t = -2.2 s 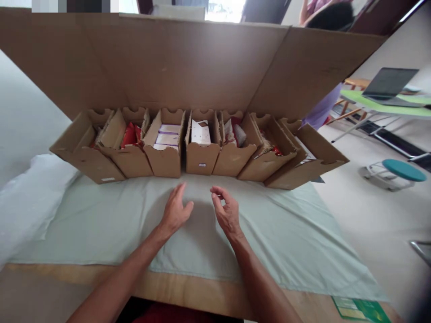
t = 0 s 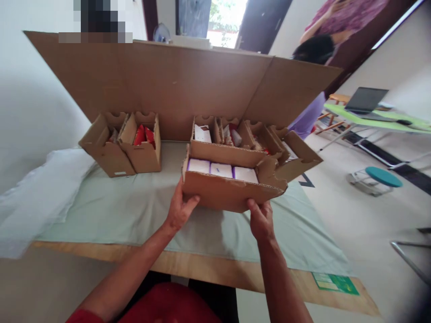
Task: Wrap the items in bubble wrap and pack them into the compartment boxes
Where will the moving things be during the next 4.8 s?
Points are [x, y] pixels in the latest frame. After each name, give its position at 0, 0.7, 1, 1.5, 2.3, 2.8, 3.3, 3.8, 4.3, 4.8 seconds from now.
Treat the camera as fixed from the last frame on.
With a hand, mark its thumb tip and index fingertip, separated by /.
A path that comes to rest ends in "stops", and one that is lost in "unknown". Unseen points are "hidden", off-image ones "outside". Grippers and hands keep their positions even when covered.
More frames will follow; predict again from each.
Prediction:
cardboard box with white and purple packs: [230, 179] [223, 173] stops
small-bubble wrap sheet: hidden hidden [21, 205] [14, 199] [158, 271] [160, 274] [190, 234] [187, 236] [194, 243] [193, 242]
left hand: [199, 194]/[191, 177] [145, 195]/[142, 181] [46, 206]/[31, 196] outside/[3, 213] [126, 266]/[131, 252] [164, 261]/[171, 245] [173, 227]/[168, 228] [150, 243]/[153, 242] [180, 241]/[187, 224] [177, 250]/[183, 229]
right hand: [250, 198]/[249, 188] [233, 202]/[238, 196] [235, 208]/[239, 205] [235, 209]/[235, 208] [158, 267]/[167, 265] [153, 267]/[169, 262] [210, 211]/[213, 212] [213, 231]/[207, 220] [225, 256]/[227, 239] [214, 281]/[203, 265]

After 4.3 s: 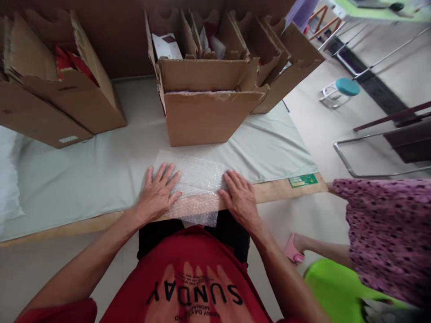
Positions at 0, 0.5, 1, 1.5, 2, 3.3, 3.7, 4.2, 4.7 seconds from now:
small-bubble wrap sheet: [191, 188] [190, 188] [194, 184] [195, 183] [195, 181] [192, 179] [193, 180] [193, 181] [195, 187]
left hand: [177, 191]/[180, 174] [176, 199]/[176, 180] [168, 189]/[167, 186] [165, 187]/[164, 193] [167, 180]/[162, 188] [202, 203]/[206, 183] [186, 200]/[188, 182] [161, 180]/[154, 181] [167, 186]/[161, 177]
right hand: [222, 189]/[222, 175] [216, 210]/[204, 202] [229, 187]/[226, 181] [224, 189]/[229, 173] [228, 185]/[232, 173] [207, 190]/[206, 174] [206, 194]/[208, 177] [224, 179]/[229, 177] [229, 186]/[231, 186]

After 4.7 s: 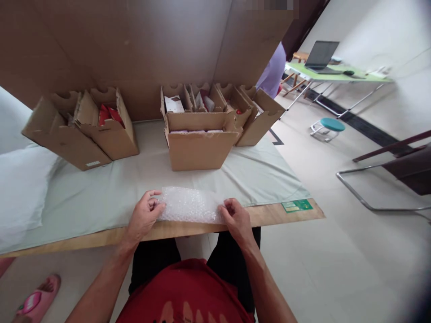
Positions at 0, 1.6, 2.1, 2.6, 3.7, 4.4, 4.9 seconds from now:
cardboard box with white and purple packs: [201, 140] [201, 140] [201, 140] [201, 140] [181, 163] [174, 171] [153, 169]
small-bubble wrap sheet: [190, 205] [202, 132] [203, 132] [203, 128] [180, 159] [173, 166] [152, 167]
left hand: [165, 203]/[161, 195] [177, 135]/[174, 136] [188, 127]/[190, 132] [182, 116]/[183, 118] [165, 181]/[154, 166] [156, 196]/[142, 175] [147, 202]/[122, 183]
right hand: [220, 206]/[222, 206] [230, 134]/[227, 138] [227, 127]/[231, 130] [245, 119]/[239, 126] [208, 174]/[212, 161] [201, 183]/[208, 170] [180, 169]/[184, 153]

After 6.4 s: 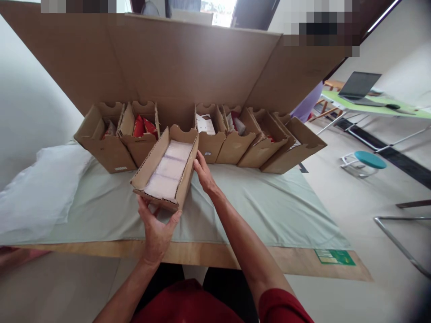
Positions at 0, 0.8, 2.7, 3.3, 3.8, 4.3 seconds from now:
cardboard box with white and purple packs: [168, 170] [177, 145] [181, 126] stops
cardboard box with red packets: [141, 132] [141, 132] [181, 192] [178, 189] [213, 176] [221, 177]
small-bubble wrap sheet: [169, 170] [179, 140] [182, 122] stops
left hand: [179, 210]/[140, 193] [183, 173]/[158, 159] [246, 259]/[246, 221] [140, 170]/[148, 166] [168, 185]/[171, 174] [177, 196]/[169, 183]
right hand: [194, 159]/[193, 147] [188, 190]/[188, 179] [222, 184]/[219, 180] [191, 243]/[209, 217] [243, 204]/[233, 192] [240, 202]/[232, 196]

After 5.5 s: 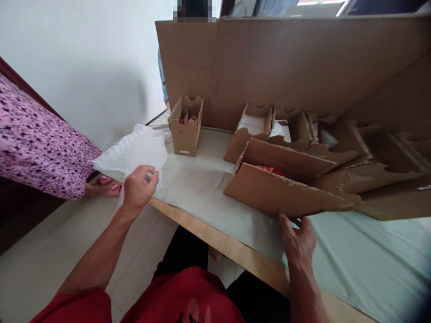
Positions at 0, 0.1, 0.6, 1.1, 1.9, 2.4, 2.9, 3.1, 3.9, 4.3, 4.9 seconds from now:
small-bubble wrap sheet: [143, 160] [150, 165] [211, 221] [237, 236] [245, 244] [249, 249] [247, 242] [250, 242] [247, 241] [238, 240] [217, 222]
left hand: [155, 172]/[156, 172] [171, 175]/[172, 176] [236, 222]/[236, 220] [164, 181]/[163, 177] [205, 215]/[210, 202] [213, 243]/[225, 227] [224, 236]/[235, 228] [228, 236]/[240, 228] [217, 221]/[226, 216] [200, 207]/[196, 196] [204, 208]/[199, 199]
right hand: [282, 214]/[290, 213] [287, 219]/[301, 215] [245, 234]/[241, 228] [294, 257]/[288, 252] [306, 262]/[303, 259] [312, 269]/[310, 264] [314, 268]/[312, 266] [317, 272]/[313, 268] [309, 273]/[304, 271] [294, 264]/[289, 262] [214, 227]/[206, 217]

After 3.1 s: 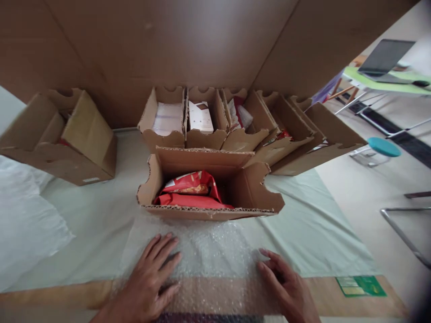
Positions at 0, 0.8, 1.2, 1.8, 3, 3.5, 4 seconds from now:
small-bubble wrap sheet: [197, 267] [194, 268] [179, 282] [149, 272] [152, 300] [153, 300] [164, 313]
large-bubble air cushion sheet: [28, 229] [28, 229] [28, 229] [28, 229] [14, 218] outside outside
left hand: [171, 275]/[183, 256] [151, 266]/[160, 254] [126, 255]/[120, 238] [131, 256]/[126, 239] outside unknown
right hand: [261, 261]/[258, 251] [256, 265]/[253, 257] [238, 286]/[236, 272] [138, 294]/[124, 284] [174, 276]/[181, 268] [176, 276]/[182, 268] [191, 293]/[191, 270]

